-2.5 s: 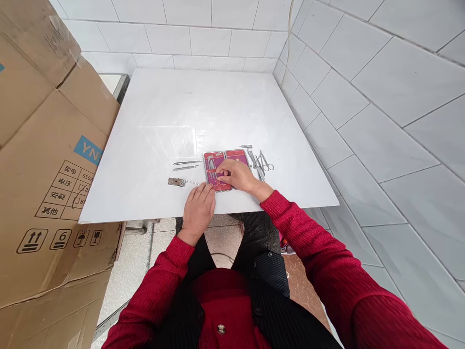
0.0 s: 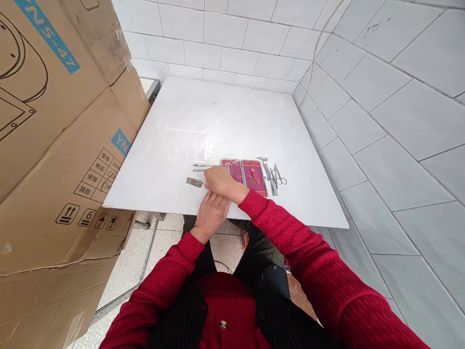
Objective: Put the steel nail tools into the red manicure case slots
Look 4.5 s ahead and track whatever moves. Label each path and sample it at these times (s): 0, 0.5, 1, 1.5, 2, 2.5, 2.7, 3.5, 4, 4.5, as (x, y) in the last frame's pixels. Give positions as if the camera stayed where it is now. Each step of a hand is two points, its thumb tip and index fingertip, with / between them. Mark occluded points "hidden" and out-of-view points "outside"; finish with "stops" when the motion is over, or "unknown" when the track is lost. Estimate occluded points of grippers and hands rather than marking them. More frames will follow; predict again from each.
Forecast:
thin steel nail pick: (206, 181) (237, 161) (232, 162) (233, 164) (234, 164) (234, 164) (236, 163) (246, 167) stops
left hand: (227, 202)/(229, 201) (227, 201)/(232, 195) (227, 201)/(232, 195) (227, 200)/(231, 195) (227, 200)/(231, 195) (227, 200)/(232, 195) (227, 201)/(232, 195) (227, 200)/(233, 194) (229, 200)/(234, 195) (230, 230)/(239, 220)
right hand: (211, 180)/(208, 183) (237, 168)/(233, 155) (235, 165)/(229, 160) (237, 163)/(229, 164) (238, 164)/(230, 164) (237, 164)/(230, 165) (241, 164)/(234, 163) (247, 168)/(240, 167) stops

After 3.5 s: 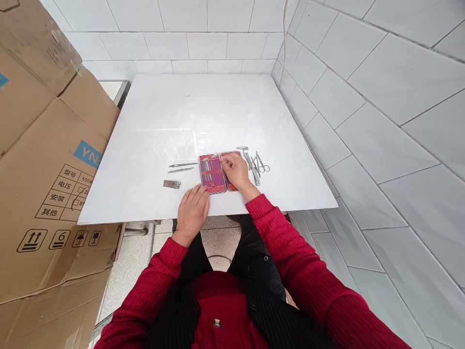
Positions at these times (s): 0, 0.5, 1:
left hand: (206, 199)/(212, 192) (208, 200)/(213, 193) (210, 230)/(219, 219)

